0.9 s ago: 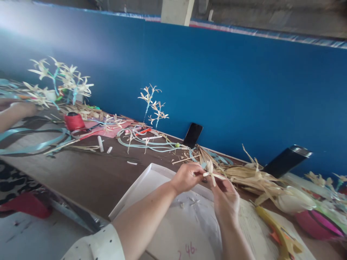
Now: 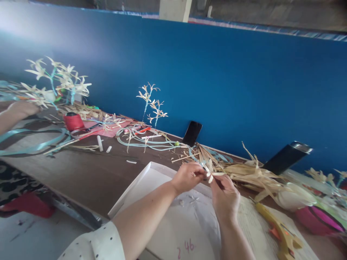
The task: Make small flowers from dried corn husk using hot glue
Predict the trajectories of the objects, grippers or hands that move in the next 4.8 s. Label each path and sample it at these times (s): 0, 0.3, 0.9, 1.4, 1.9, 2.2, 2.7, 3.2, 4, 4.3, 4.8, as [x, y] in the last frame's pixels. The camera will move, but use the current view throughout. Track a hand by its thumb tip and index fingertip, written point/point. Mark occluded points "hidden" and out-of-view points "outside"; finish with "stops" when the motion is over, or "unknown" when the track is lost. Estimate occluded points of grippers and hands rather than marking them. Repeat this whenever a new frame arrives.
left hand: [206, 175]/[207, 179] [206, 176]/[209, 179] [205, 173]/[208, 176] [206, 175]/[208, 177] [207, 175]/[208, 180] [207, 176]/[208, 180] [206, 174]/[207, 177] [205, 175]/[207, 178] [207, 177]/[208, 179] [206, 179]/[210, 171] [197, 160]/[198, 157]
right hand: [210, 176]/[210, 178] [210, 176]/[210, 179] [207, 176]/[209, 173] [207, 177]/[208, 176] [207, 177]/[208, 177] [209, 177]/[208, 177] [207, 176]/[210, 171] [209, 176]/[208, 177] [210, 176]/[209, 178] stops

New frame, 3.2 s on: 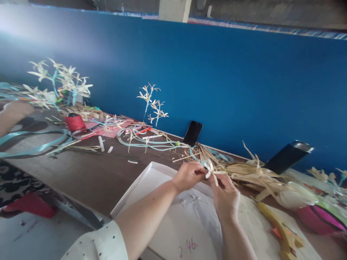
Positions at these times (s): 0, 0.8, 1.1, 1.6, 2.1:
left hand: [206, 174]/[208, 177] [208, 177]/[209, 178] [207, 178]/[212, 171] [198, 159]/[199, 156] [201, 159]/[202, 157]

